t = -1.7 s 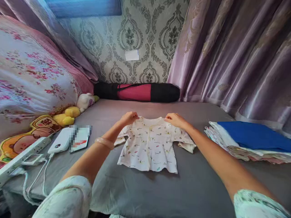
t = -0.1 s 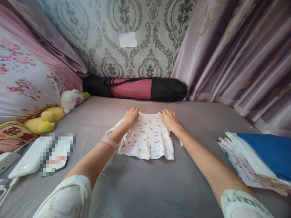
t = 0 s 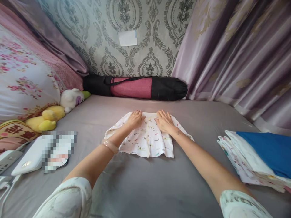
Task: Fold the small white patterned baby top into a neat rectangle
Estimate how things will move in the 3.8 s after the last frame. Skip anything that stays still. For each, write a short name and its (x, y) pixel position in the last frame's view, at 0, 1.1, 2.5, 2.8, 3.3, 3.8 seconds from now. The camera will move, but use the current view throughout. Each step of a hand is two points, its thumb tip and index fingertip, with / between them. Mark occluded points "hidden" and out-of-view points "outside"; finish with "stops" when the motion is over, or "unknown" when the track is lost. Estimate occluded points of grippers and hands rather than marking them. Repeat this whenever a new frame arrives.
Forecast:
left hand: (144, 117)/(143, 112) (146, 118)/(145, 113) (169, 123)/(169, 117) (170, 122)/(168, 116) (173, 123)/(169, 116) (170, 126)/(169, 118)
right hand: (156, 118)/(157, 112) (183, 138)/(185, 135) (199, 128)/(198, 128) (203, 126)/(204, 124) (204, 129)/(206, 127) (168, 120)/(168, 116)

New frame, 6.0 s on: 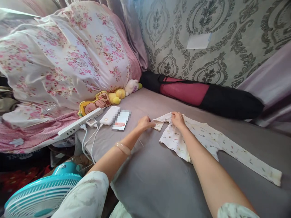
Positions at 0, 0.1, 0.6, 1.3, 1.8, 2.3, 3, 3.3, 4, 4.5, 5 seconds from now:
left hand: (155, 125)/(151, 123) (155, 126)/(152, 124) (146, 115)/(150, 116) (149, 114)/(148, 112) (147, 111)/(147, 109) (172, 117)/(172, 115) (159, 113)/(158, 111) (159, 119)/(158, 119) (165, 147)/(161, 141) (168, 139)/(164, 136) (158, 137)/(164, 134)
right hand: (173, 116)/(171, 114) (173, 116)/(172, 114) (173, 117)/(172, 115) (172, 117)/(171, 114) (168, 117)/(172, 113) (169, 119)/(171, 113) (173, 115)/(175, 112) (211, 135)/(206, 134) (213, 171)/(221, 184) (220, 169)/(220, 170) (223, 175)/(216, 167)

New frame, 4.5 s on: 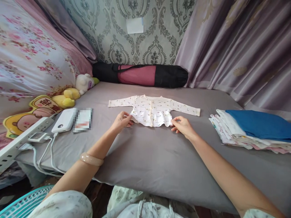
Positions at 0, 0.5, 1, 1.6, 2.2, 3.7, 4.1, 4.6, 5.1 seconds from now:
left hand: (134, 117)/(130, 116) (126, 119)/(131, 115) (145, 119)/(148, 116) (176, 127)/(173, 127) (174, 124)/(168, 117) (128, 117)/(128, 118) (131, 111)/(132, 110) (141, 113)/(139, 107) (150, 128)/(147, 123)
right hand: (171, 120)/(172, 121) (174, 123)/(170, 121) (176, 114)/(174, 112) (176, 109)/(172, 110) (169, 108)/(167, 105) (131, 101)/(130, 101) (134, 99)/(133, 98) (155, 109)/(159, 104) (149, 127)/(151, 123)

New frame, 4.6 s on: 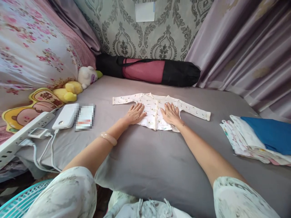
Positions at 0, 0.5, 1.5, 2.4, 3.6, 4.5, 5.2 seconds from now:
left hand: (146, 113)/(144, 106) (156, 132)/(153, 126) (149, 127)/(152, 129) (160, 113)/(156, 108) (154, 99)/(152, 95) (151, 101)/(147, 96) (174, 110)/(174, 107)
right hand: (162, 109)/(165, 105) (154, 130)/(156, 126) (157, 124)/(155, 126) (164, 113)/(163, 109) (163, 100)/(167, 97) (174, 102)/(177, 98) (195, 104)/(193, 102)

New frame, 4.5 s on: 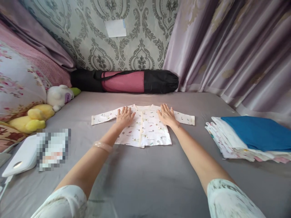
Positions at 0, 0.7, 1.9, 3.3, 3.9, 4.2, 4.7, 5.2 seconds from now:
left hand: (135, 113)/(130, 108) (159, 120)/(159, 115) (167, 119)/(164, 108) (135, 120)/(133, 114) (134, 119)/(133, 113) (135, 121)/(135, 114) (134, 122)/(136, 117) (135, 122)/(136, 121)
right hand: (158, 111)/(161, 106) (178, 110)/(177, 107) (189, 102)/(189, 103) (153, 104)/(151, 104) (153, 107)/(152, 104) (155, 111)/(160, 107) (145, 112)/(146, 106) (140, 113)/(140, 108)

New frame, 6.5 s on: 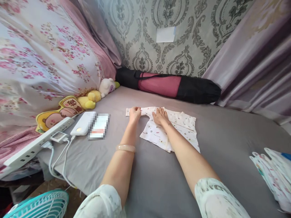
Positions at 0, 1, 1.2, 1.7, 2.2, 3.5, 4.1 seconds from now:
left hand: (139, 109)/(141, 108) (128, 104)/(129, 104) (129, 103)/(129, 104) (133, 98)/(132, 100) (152, 95)/(151, 99) (157, 116)/(161, 109) (164, 112)/(166, 108)
right hand: (153, 112)/(158, 109) (150, 112)/(154, 108) (148, 113)/(153, 108) (147, 114)/(152, 108) (167, 107)/(163, 108) (177, 117)/(175, 113) (177, 118)/(177, 111)

